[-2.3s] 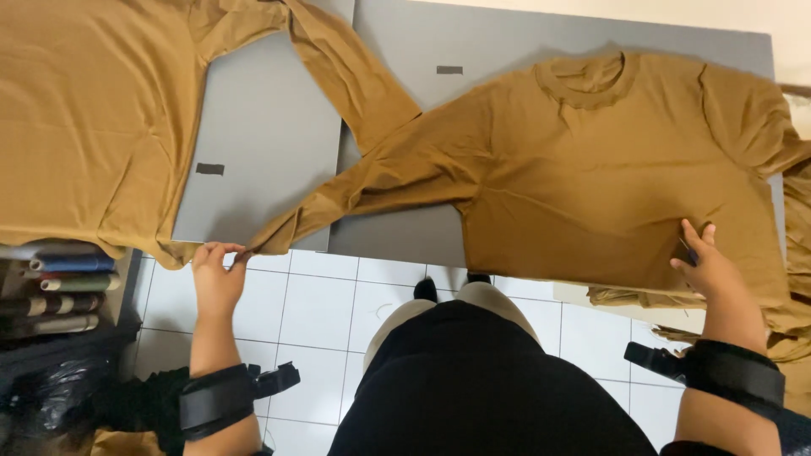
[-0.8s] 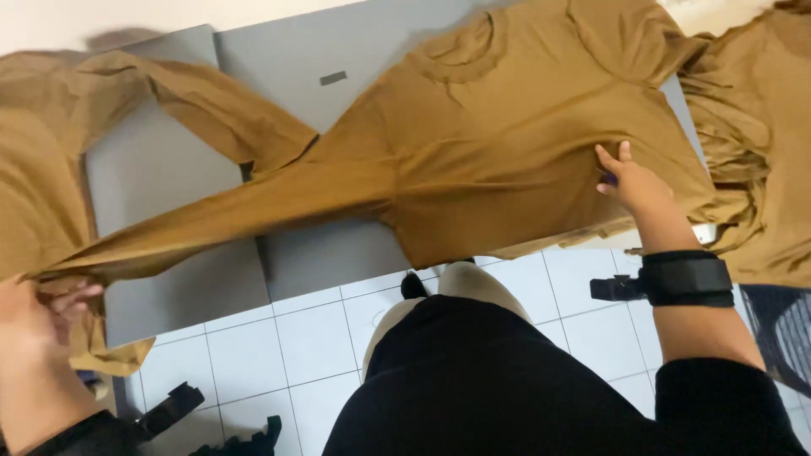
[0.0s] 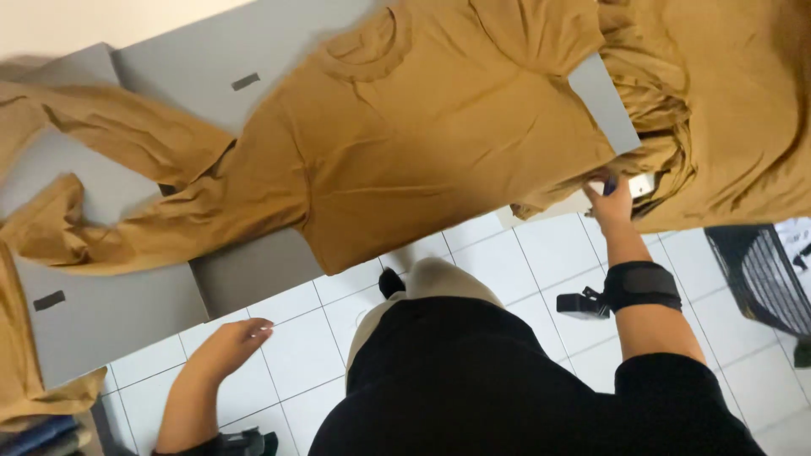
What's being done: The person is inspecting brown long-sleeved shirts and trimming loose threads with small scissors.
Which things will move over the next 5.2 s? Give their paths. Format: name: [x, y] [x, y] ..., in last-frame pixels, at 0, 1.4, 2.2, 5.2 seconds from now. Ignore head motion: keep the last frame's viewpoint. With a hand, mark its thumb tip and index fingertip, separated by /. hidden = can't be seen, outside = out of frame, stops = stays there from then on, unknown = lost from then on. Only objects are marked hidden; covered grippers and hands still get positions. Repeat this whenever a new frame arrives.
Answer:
brown long-sleeved shirt: [431, 139] [410, 142] [407, 131] [375, 34]
small blue thread scissors: [604, 186] [601, 123] [557, 98] hidden
left hand: [268, 330]/[267, 324] [340, 276]/[298, 255] [345, 259]/[346, 249] unknown
right hand: [585, 180]/[602, 168] [587, 126]/[577, 114] [545, 101]/[547, 90] outside

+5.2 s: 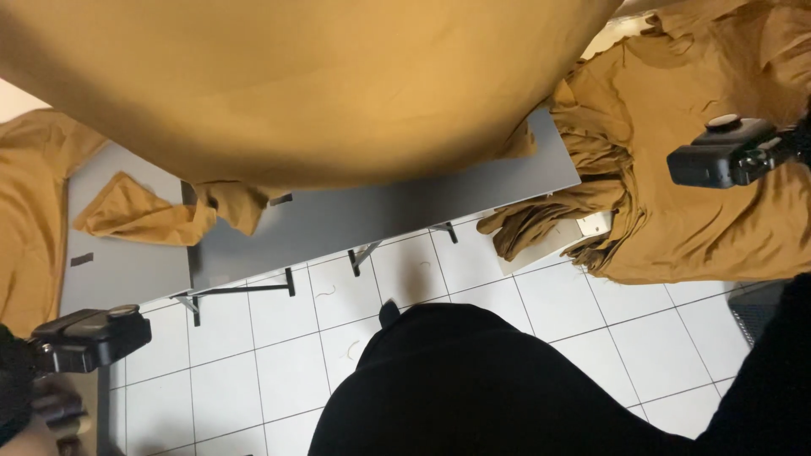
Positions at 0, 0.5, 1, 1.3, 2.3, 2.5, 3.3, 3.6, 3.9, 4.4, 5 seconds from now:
brown long-sleeved shirt: [342, 82] [357, 114] [369, 142] [358, 152] [372, 154] [373, 147] [381, 156] stops
small blue thread scissors: hidden hidden hidden outside [582, 106] [534, 144] [519, 136] [513, 133] [439, 208] [434, 208] [472, 197]

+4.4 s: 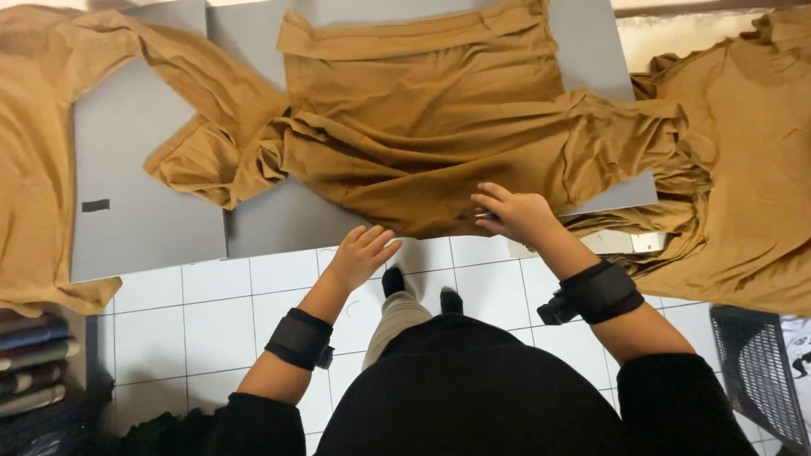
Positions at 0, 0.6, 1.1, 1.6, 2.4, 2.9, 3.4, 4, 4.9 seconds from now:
brown long-sleeved shirt: [431, 133] [431, 133] [431, 133] [428, 133] [429, 132] [428, 133] [429, 132] [429, 133] [421, 151]
small blue thread scissors: [488, 217] [529, 209] [520, 208] [469, 225] [426, 238] [427, 240] [428, 239] [427, 256] [639, 251]
left hand: [385, 251]/[398, 242] [405, 245]/[405, 238] [396, 243]/[393, 239] [399, 238]/[398, 231] [403, 235]/[404, 231] [406, 222]/[401, 224] [408, 217]/[400, 220] [407, 218]/[403, 219] [363, 256]/[366, 250]
right hand: [479, 224]/[478, 206] [510, 220]/[509, 187] [506, 219]/[504, 186] [466, 228]/[467, 212] [433, 247]/[427, 229] [428, 247]/[422, 229] [423, 243]/[421, 231] [433, 259]/[423, 244] [625, 247]/[639, 236]

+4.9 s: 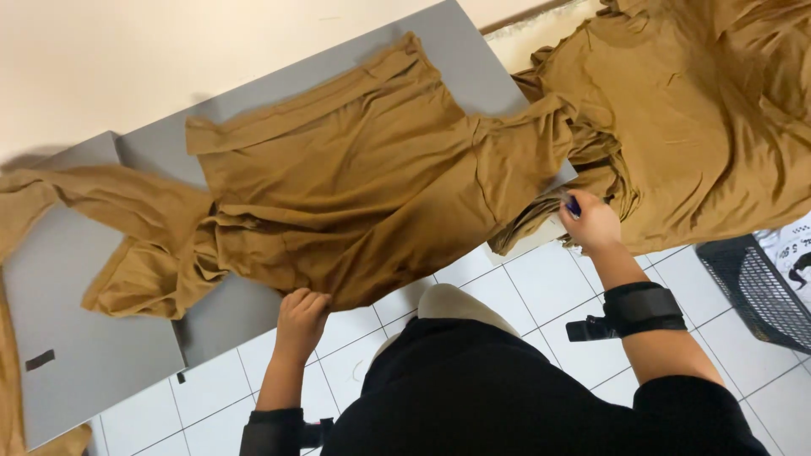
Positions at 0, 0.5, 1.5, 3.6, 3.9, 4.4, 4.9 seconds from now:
brown long-sleeved shirt: [348, 190] [356, 181] [356, 172] [328, 218] [345, 246] [349, 209] [358, 204]
small blue thread scissors: [572, 205] [530, 65] outside stops
left hand: [328, 305]/[328, 298] [319, 312]/[308, 311] [296, 329]/[295, 320] outside [109, 151]/[112, 157] [228, 208]/[199, 195] [219, 202]/[208, 201]
right hand: [561, 206]/[569, 192] [539, 119]/[542, 103] [517, 125]/[497, 97] outside [523, 73]/[529, 79] [520, 93]/[535, 68] [554, 87]/[561, 80]

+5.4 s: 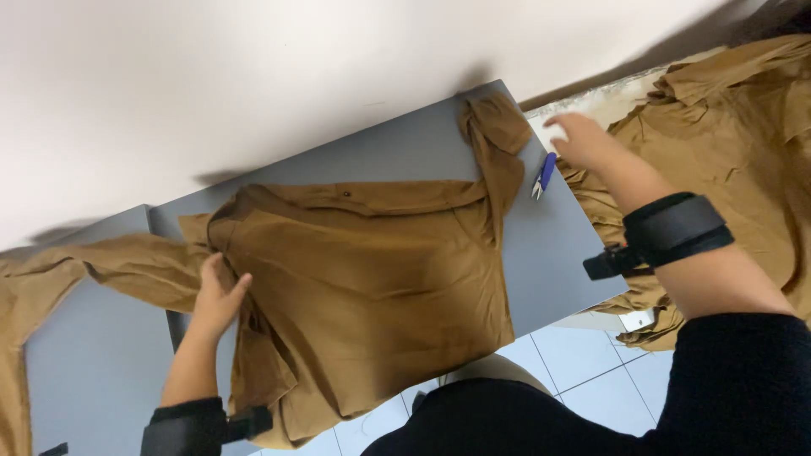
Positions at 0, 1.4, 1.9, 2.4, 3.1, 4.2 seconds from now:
brown long-sleeved shirt: [367, 291] [350, 295] [350, 295] [350, 295] [350, 295] [359, 278]
small blue thread scissors: [544, 175] [310, 354] [173, 384] [134, 348] stops
left hand: [247, 276]/[218, 252] outside/[233, 450] outside outside [299, 405]/[283, 395] [345, 409]/[337, 390]
right hand: [553, 141]/[546, 124] [360, 302]/[347, 292] [208, 341]/[195, 339] [209, 320]/[192, 314] [491, 336]/[484, 329] [464, 348]/[470, 348]

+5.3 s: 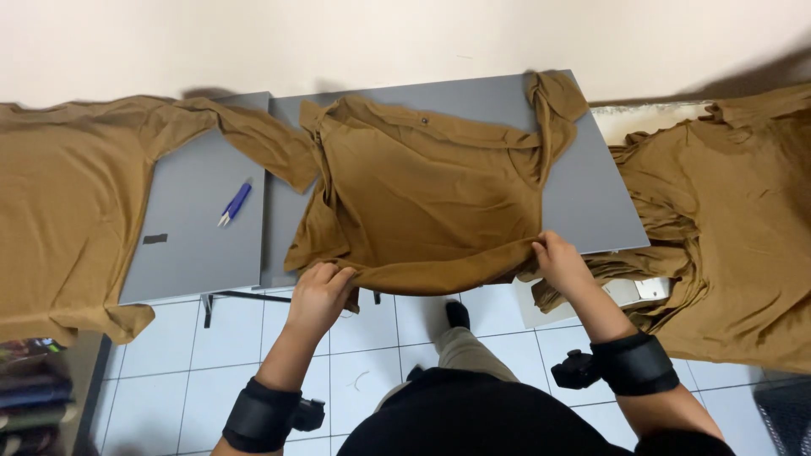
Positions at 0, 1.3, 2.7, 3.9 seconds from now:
left hand: [347, 279]/[350, 265] [379, 284]/[400, 247] [358, 262]/[365, 256] [333, 265]/[336, 270]
right hand: [534, 241]/[540, 238] [419, 263]/[415, 252] [478, 242]/[465, 236] [553, 255]/[537, 233]

